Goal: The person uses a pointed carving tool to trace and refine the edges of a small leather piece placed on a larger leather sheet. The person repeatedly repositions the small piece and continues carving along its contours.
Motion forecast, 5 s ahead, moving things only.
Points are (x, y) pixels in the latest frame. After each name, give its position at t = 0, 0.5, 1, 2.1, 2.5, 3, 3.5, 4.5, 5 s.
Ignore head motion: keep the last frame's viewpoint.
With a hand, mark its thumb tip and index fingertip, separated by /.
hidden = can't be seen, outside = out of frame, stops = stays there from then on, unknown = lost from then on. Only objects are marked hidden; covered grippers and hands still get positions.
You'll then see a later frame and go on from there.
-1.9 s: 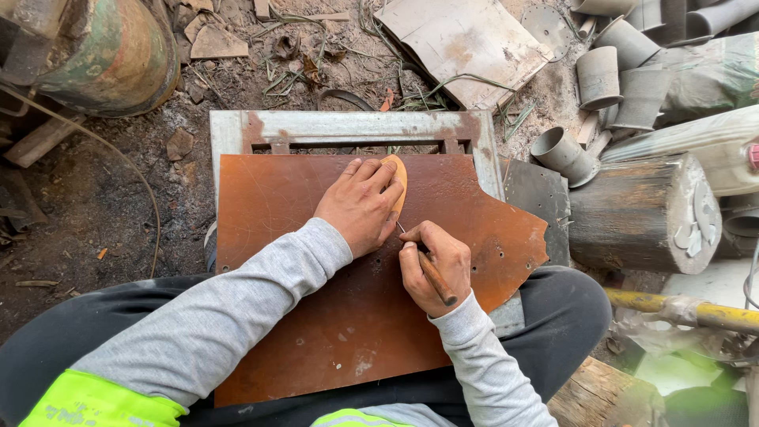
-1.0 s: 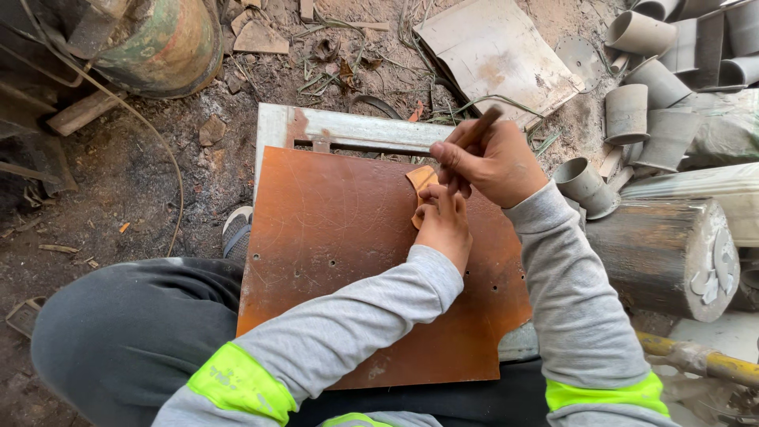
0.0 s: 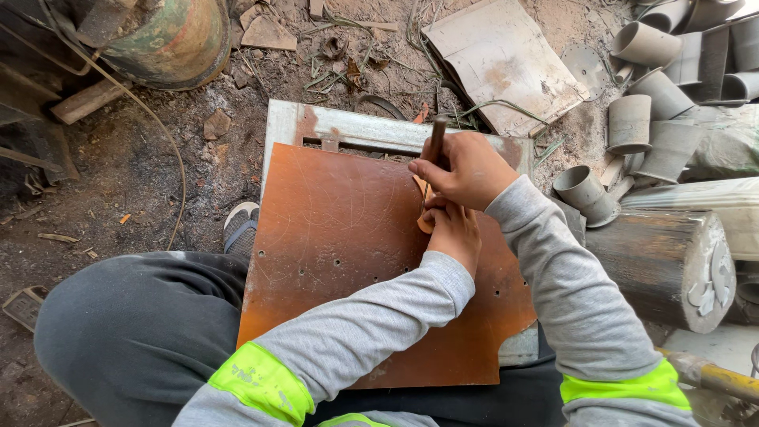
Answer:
wooden-handled pointed carving tool: (434, 152) (416, 148) (440, 137) (440, 142) (461, 126) (463, 125) (524, 117) (455, 286) (469, 283)
small curved orange leather piece: (427, 199) (428, 204) (430, 194) (428, 194) (426, 192) (427, 193) (424, 196) (423, 179) (423, 170)
left hand: (455, 233)/(446, 203) (457, 249)/(452, 222) (453, 229)/(442, 209) (449, 231)/(443, 203) (454, 228)/(440, 213) (455, 227)/(441, 216) (450, 228)/(438, 213) (435, 208)/(437, 205) (434, 213)/(435, 208)
right hand: (413, 169)/(428, 168) (401, 166)/(422, 165) (415, 142)/(421, 140) (417, 150)/(423, 150) (445, 118)/(443, 136) (443, 118)/(444, 134) (507, 110)/(502, 123) (440, 266)/(443, 255) (454, 264)/(453, 258)

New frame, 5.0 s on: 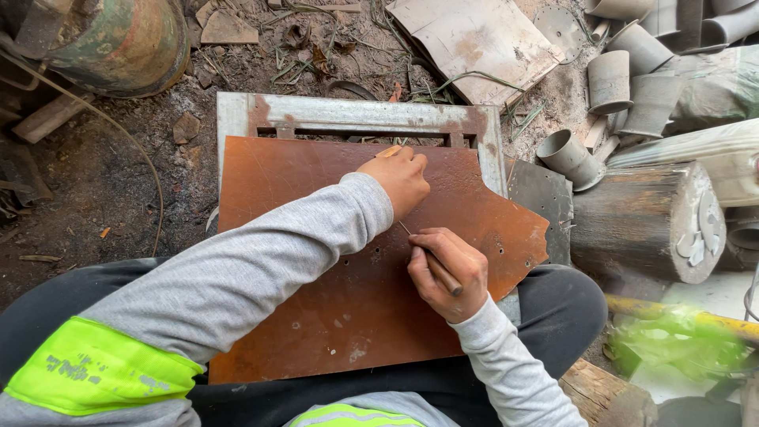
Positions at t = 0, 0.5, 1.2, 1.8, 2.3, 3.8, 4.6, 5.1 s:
wooden-handled pointed carving tool: (434, 263) (457, 253) (437, 249) (512, 227) (541, 206) (457, 222) (446, 209) (451, 207)
small curved orange leather piece: (389, 152) hidden hidden hidden (394, 163) (419, 196) (420, 183) (420, 182)
large brown leather sheet: (358, 260) (358, 260) (358, 260) (358, 260) (358, 260) (341, 260) stops
left hand: (405, 195)/(407, 190) (396, 190)/(402, 187) (394, 191)/(403, 187) (395, 189)/(402, 185) (394, 190)/(375, 160) (412, 191)/(406, 167) (297, 156)/(302, 131) (178, 150)/(172, 127)
right hand: (418, 245)/(416, 239) (440, 244)/(438, 235) (417, 231)/(418, 228) (504, 215)/(485, 212) (534, 186)/(528, 173) (436, 224)/(439, 201) (417, 214)/(426, 194) (419, 216)/(427, 191)

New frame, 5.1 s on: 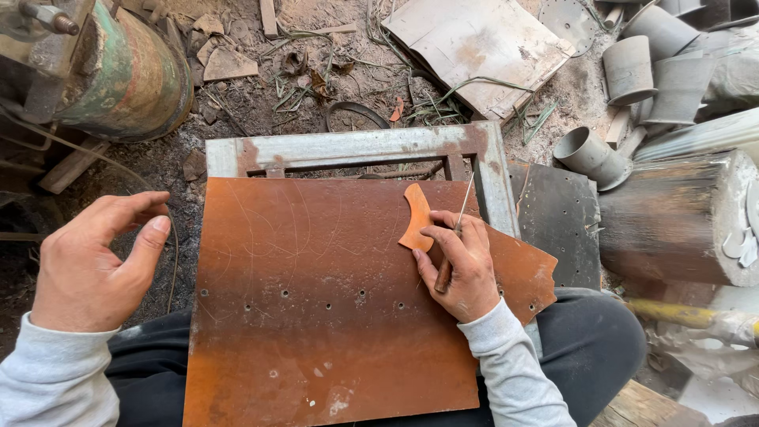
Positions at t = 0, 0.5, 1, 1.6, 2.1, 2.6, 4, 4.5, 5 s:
left hand: (165, 220)/(159, 196) (192, 221)/(187, 197) (192, 225)/(187, 203) (192, 227)/(188, 205) (197, 234)/(192, 209) (195, 236)/(190, 212) (389, 176)/(404, 169) (386, 175)/(406, 177) (383, 169)/(404, 175)

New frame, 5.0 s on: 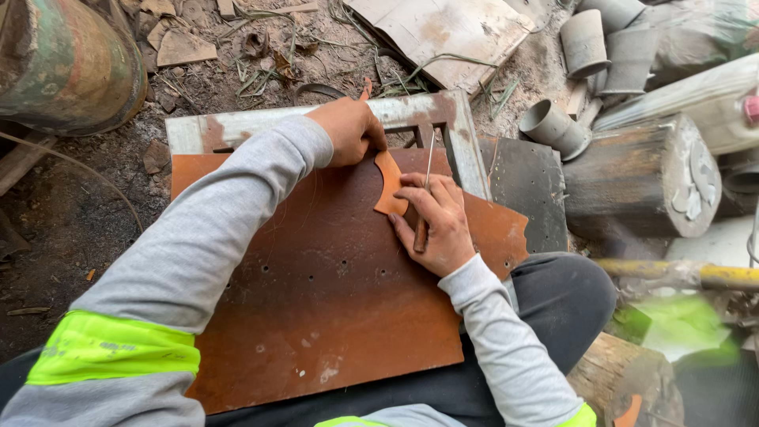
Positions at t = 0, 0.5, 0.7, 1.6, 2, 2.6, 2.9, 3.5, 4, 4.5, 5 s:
left hand: (362, 142)/(383, 148) (363, 144)/(382, 149) (362, 145)/(381, 149) (363, 145)/(386, 151) (362, 145)/(387, 152) (375, 156)/(387, 152) (371, 151)/(389, 151) (377, 159)/(389, 151) stops

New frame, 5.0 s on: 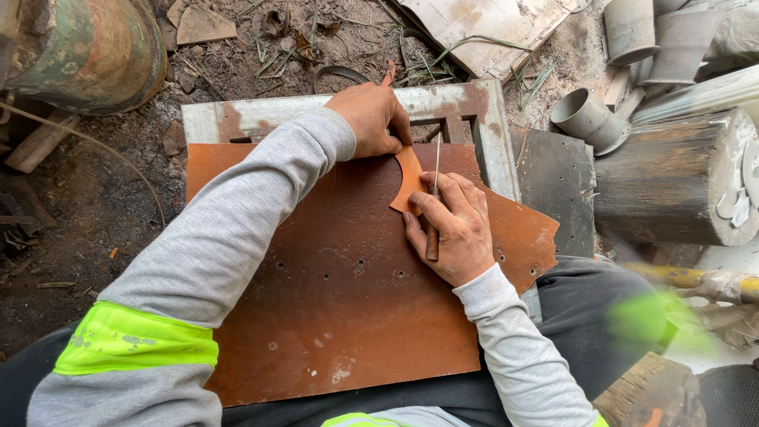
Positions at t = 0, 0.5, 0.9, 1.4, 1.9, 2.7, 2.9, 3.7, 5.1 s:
wooden-handled pointed carving tool: (434, 210) (431, 207) (431, 208) (430, 204) (430, 203) (428, 203) (429, 204) (464, 195) (451, 158)
left hand: (394, 148)/(408, 142) (364, 89)/(372, 77) (361, 183)/(368, 161) (346, 162)/(351, 144) (365, 122)/(364, 71) (365, 160)/(374, 124) (362, 156)/(369, 120) (390, 197)/(403, 169) (395, 208)/(401, 176)
right hand: (408, 215)/(415, 198) (407, 214)/(413, 198) (405, 216)/(413, 199) (406, 215)/(413, 198) (405, 215)/(412, 199) (404, 216)/(410, 197) (404, 216)/(411, 198) (442, 197)/(441, 164) (428, 132)/(416, 131)

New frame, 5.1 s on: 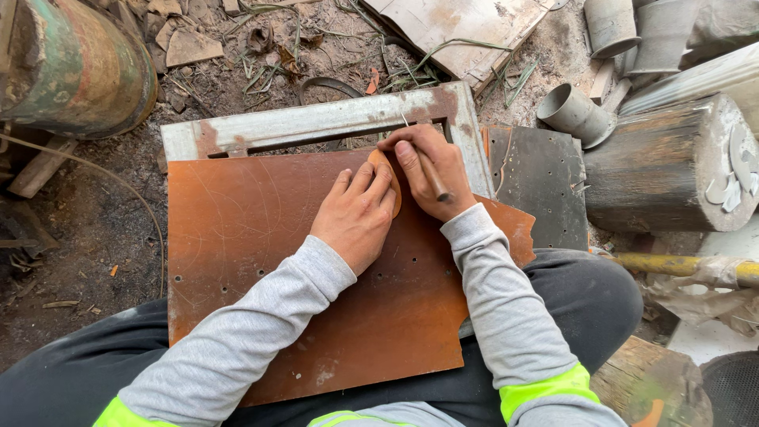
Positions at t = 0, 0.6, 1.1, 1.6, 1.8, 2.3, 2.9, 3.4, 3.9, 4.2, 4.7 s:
wooden-handled pointed carving tool: (427, 166) (425, 162) (456, 159) (448, 163) (449, 164) (445, 167) (441, 187) (440, 239) (419, 271) (415, 278) (473, 244)
small curved orange leather piece: (389, 178) (390, 182) (390, 181) (392, 181) (393, 182) (391, 183) (390, 186) (388, 190) (389, 192) (389, 192) (389, 202)
right hand: (403, 142)/(392, 142) (403, 132)/(391, 122) (420, 136)/(407, 142) (413, 149)/(406, 152) (413, 149)/(406, 152) (409, 153)/(403, 154) (412, 169)/(406, 170) (416, 215)/(412, 214) (403, 239)/(401, 239) (397, 246)/(397, 245) (436, 230)/(428, 225)

